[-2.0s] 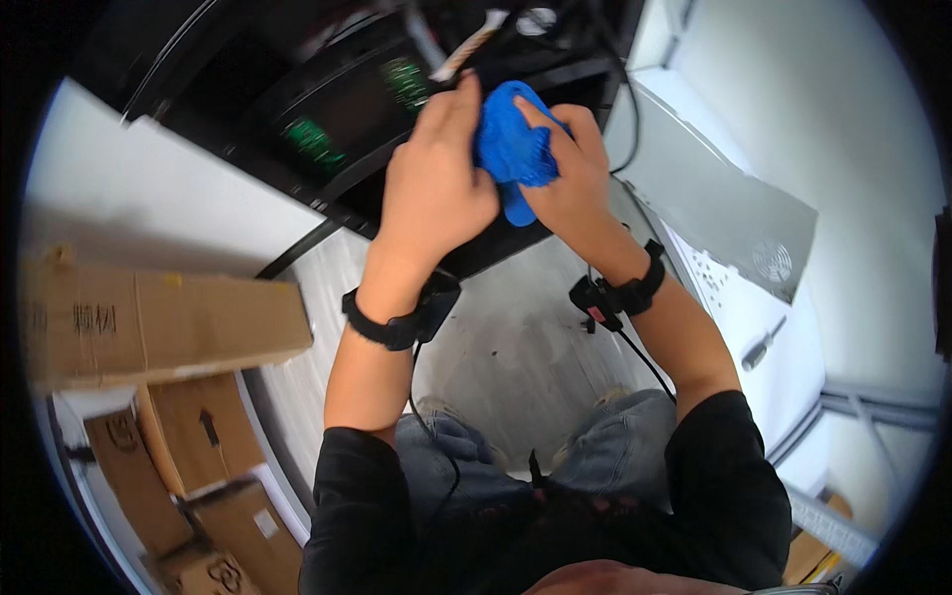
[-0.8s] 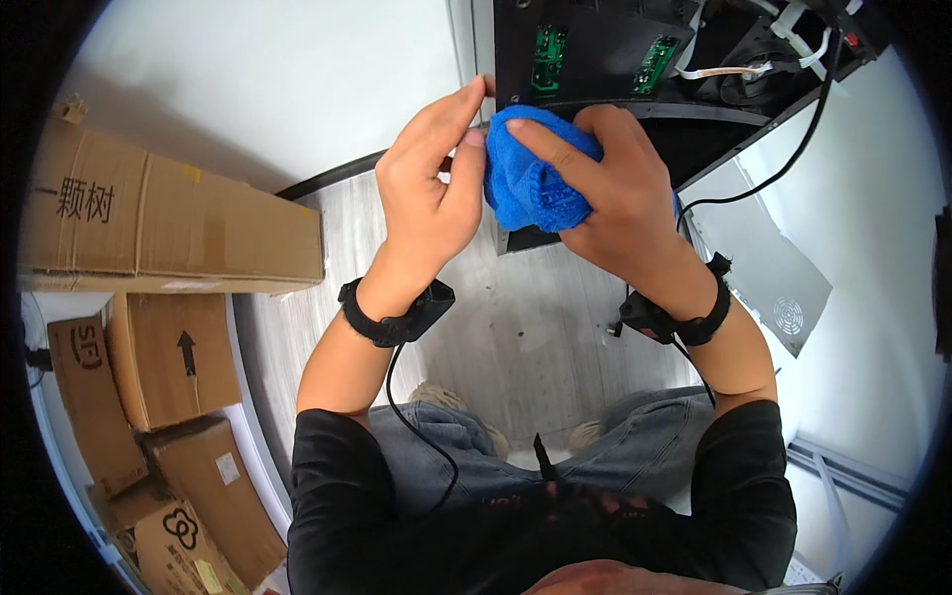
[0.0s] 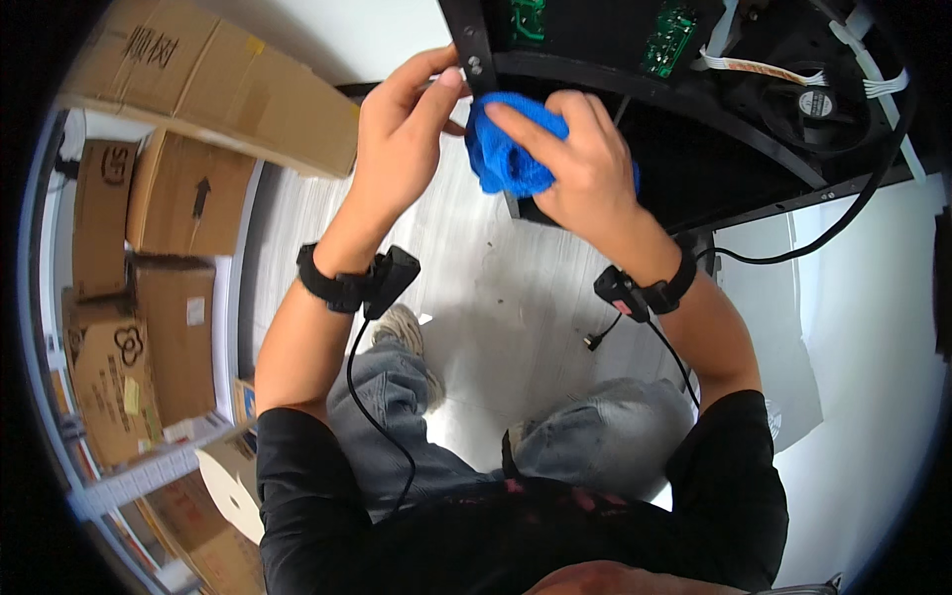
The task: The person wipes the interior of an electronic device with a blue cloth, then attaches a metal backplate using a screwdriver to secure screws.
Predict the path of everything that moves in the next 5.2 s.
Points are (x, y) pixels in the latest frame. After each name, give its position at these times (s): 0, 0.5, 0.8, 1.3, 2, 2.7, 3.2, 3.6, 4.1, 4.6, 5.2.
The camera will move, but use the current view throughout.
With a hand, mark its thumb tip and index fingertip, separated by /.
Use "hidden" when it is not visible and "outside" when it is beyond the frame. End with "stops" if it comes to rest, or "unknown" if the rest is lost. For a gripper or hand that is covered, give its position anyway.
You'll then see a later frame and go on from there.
blue cloth: (521, 146) (532, 183) (528, 156) (515, 158) (526, 159) (542, 195) (541, 206) (541, 205) (543, 221) (575, 216) (579, 212)
left hand: (455, 74)/(468, 51) (469, 87)/(488, 69) (483, 128)/(502, 101) (474, 147)/(504, 98) (457, 137)/(488, 100) (480, 154)/(504, 131) (485, 172)/(508, 155) (492, 193)/(514, 169) (504, 218)/(516, 196) (508, 225)/(517, 203) (512, 236)/(510, 199)
right hand: (538, 155)/(498, 110) (541, 187)/(506, 163) (551, 167)/(502, 122) (541, 176)/(510, 113) (540, 168)/(499, 125) (554, 201)/(515, 176) (557, 207)/(516, 188) (559, 206)/(518, 189) (548, 216)/(522, 207) (537, 222)/(524, 214) (527, 222)/(517, 212)

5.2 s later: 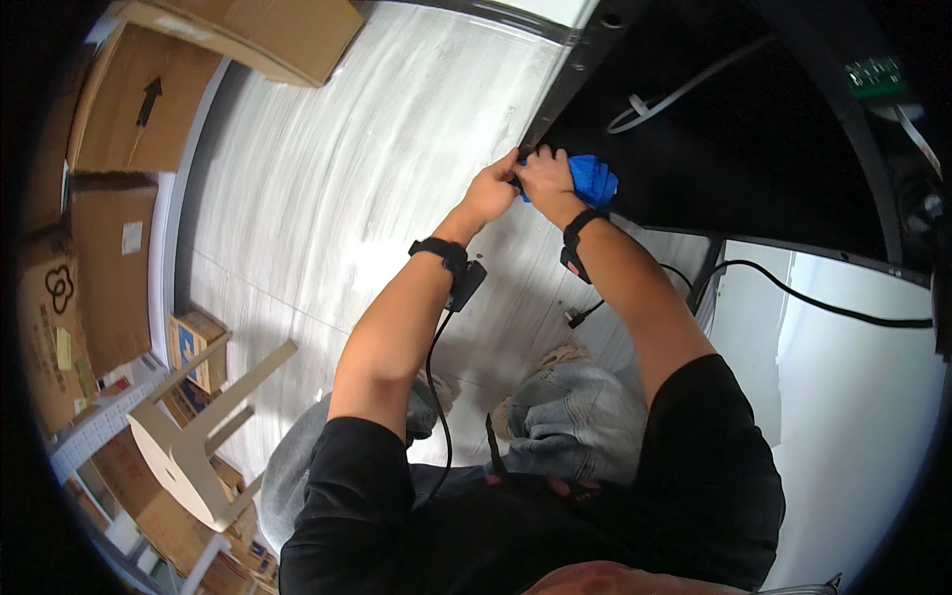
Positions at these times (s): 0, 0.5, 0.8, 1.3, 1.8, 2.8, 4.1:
blue cloth: (586, 178) (608, 233) (727, 350) (844, 300) (822, 288) (815, 283) (724, 267)
left hand: (512, 190)/(517, 148) (566, 194)/(583, 173) (724, 215)/(738, 201) (838, 262)/(853, 228) (856, 257)/(855, 237) (840, 242)/(834, 237) (721, 246)/(746, 222)
right hand: (526, 176)/(516, 162) (608, 225)/(605, 169) (715, 363)/(756, 314) (821, 298)/(876, 288) (800, 290)/(850, 271) (793, 287)/(843, 269) (712, 268)/(730, 238)

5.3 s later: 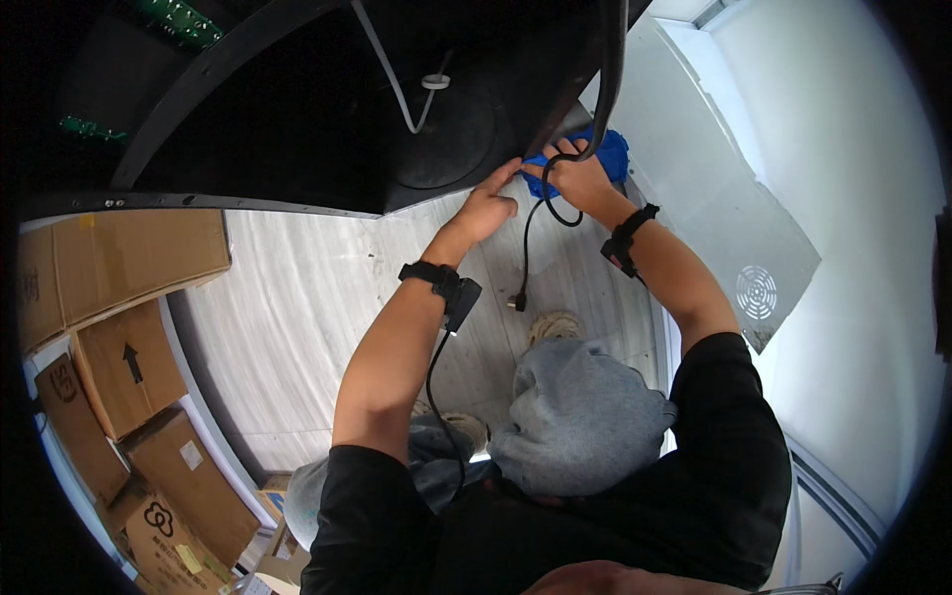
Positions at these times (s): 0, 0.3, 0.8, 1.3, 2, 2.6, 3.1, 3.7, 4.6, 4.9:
blue cloth: (573, 161) (564, 165) (627, 250) (542, 181) (551, 191) (470, 211) (415, 175) (430, 162) (422, 163) (409, 146)
left hand: (510, 213)/(522, 160) (497, 209)/(509, 158) (488, 201)/(496, 164) (504, 142)/(516, 124) (518, 139)/(533, 129) (389, 225)/(377, 215) (369, 204)/(322, 190) (356, 199)/(343, 200) (359, 206)/(340, 197) (360, 207)/(344, 200)
right hand: (552, 172)/(528, 167) (569, 175)/(544, 159) (630, 265)/(633, 213) (552, 192)/(549, 155) (542, 188)/(520, 174) (479, 209)/(461, 179) (437, 188)/(406, 172) (448, 176)/(420, 164) (442, 177)/(415, 165) (413, 164)/(400, 153)

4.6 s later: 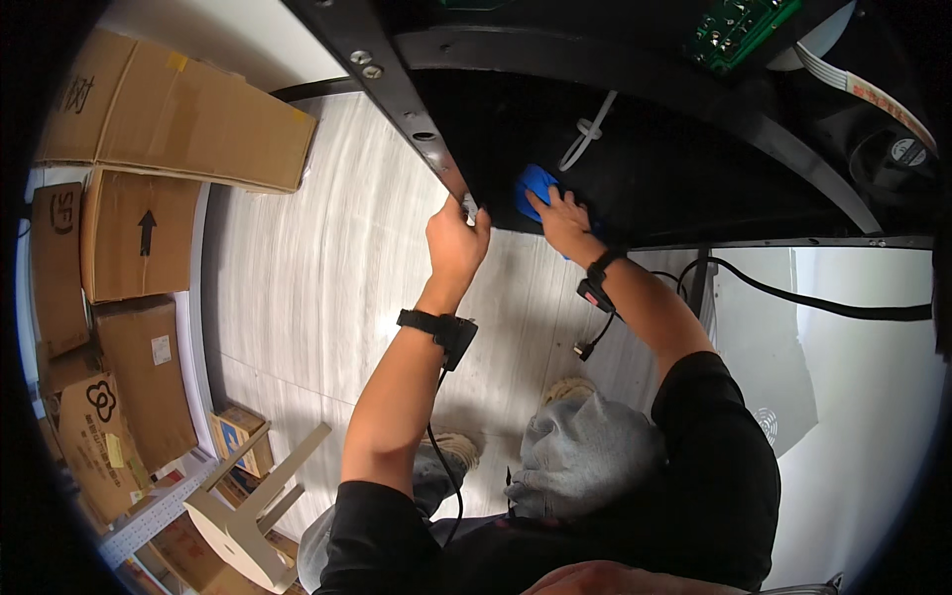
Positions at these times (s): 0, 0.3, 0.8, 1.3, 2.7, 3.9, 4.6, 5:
blue cloth: (538, 193) (530, 170) (539, 155) (571, 179) (528, 187) (529, 213) (587, 232) (548, 222)
right hand: (550, 216)/(531, 191) (527, 188)/(518, 171) (532, 174)/(525, 159) (573, 202)/(571, 171) (535, 205)/(518, 187) (518, 238)/(504, 215) (584, 261)/(568, 231) (537, 251)/(522, 227)

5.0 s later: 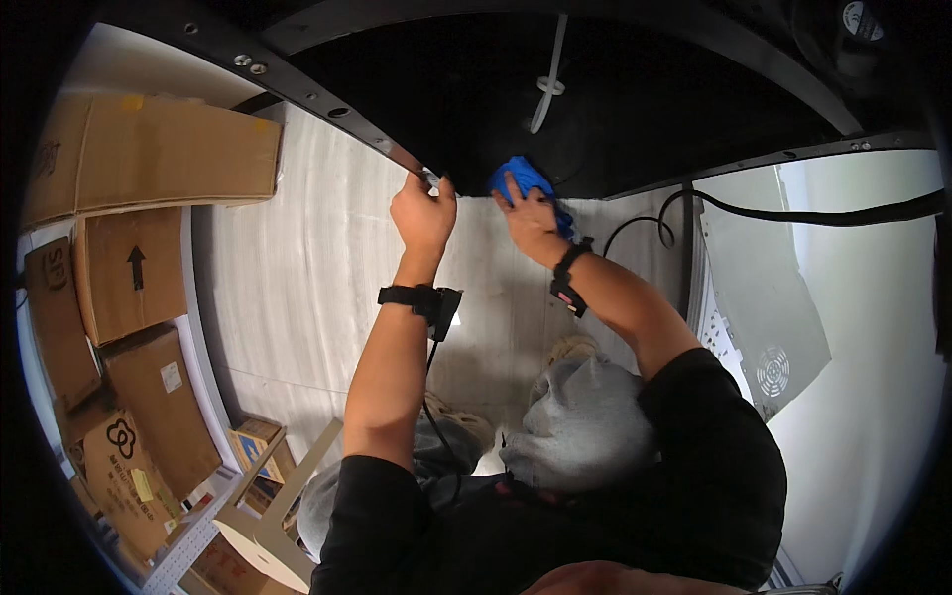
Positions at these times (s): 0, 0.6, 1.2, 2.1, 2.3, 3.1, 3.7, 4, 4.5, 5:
blue cloth: (522, 183) (578, 189) (581, 171) (552, 195) (504, 192) (555, 194) (582, 199) (589, 200) (488, 168) (464, 153)
left hand: (444, 178)/(428, 174) (440, 176)/(425, 179) (438, 179)/(421, 181) (445, 177)/(429, 171) (444, 180)/(430, 169) (449, 177)/(433, 174) (446, 174)/(429, 174) (447, 175)/(431, 175) (425, 171)/(421, 139) (413, 162)/(398, 98)
right hand: (516, 213)/(497, 192) (572, 224)/(554, 182) (563, 183)/(584, 148) (559, 225)/(544, 181) (508, 213)/(478, 201) (545, 217)/(526, 205) (559, 221)/(553, 194) (576, 221)/(565, 196) (499, 180)/(488, 118) (456, 149)/(440, 72)

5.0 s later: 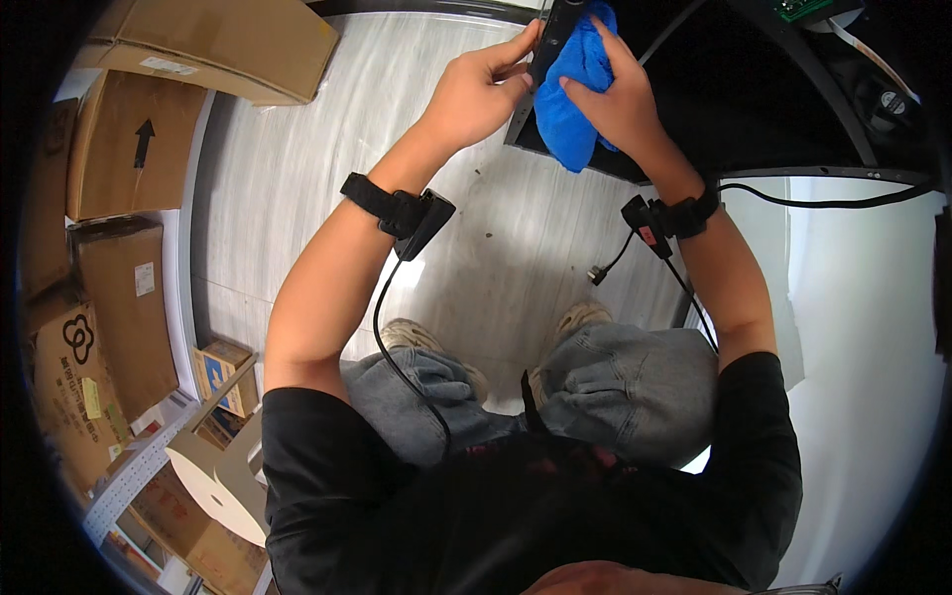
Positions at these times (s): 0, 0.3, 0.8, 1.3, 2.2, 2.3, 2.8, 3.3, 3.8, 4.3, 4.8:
blue cloth: (574, 89) (573, 89) (572, 85) (572, 77) (589, 84) (611, 73) (603, 71) (613, 34) (589, 51) (553, 107) (546, 125)
left hand: (530, 80)/(535, 21) (517, 94)/(537, 24) (517, 92)/(536, 24) (517, 92)/(530, 29) (517, 85)/(537, 23) (513, 77)/(538, 13) (508, 74)/(554, 5) (507, 83)/(567, 37) (499, 82)/(564, 23) (481, 83)/(555, 12) (483, 86)/(562, 20)
right hand: (566, 84)/(579, 17) (574, 75)/(579, 16) (569, 64)/(570, 10) (583, 49)/outside (591, 86)/(583, 31) (615, 97)/(608, 48) (611, 101)/(619, 76) (607, 68)/(618, 24) (588, 79)/(598, 39) (568, 122)/(559, 98) (559, 137)/(543, 118)

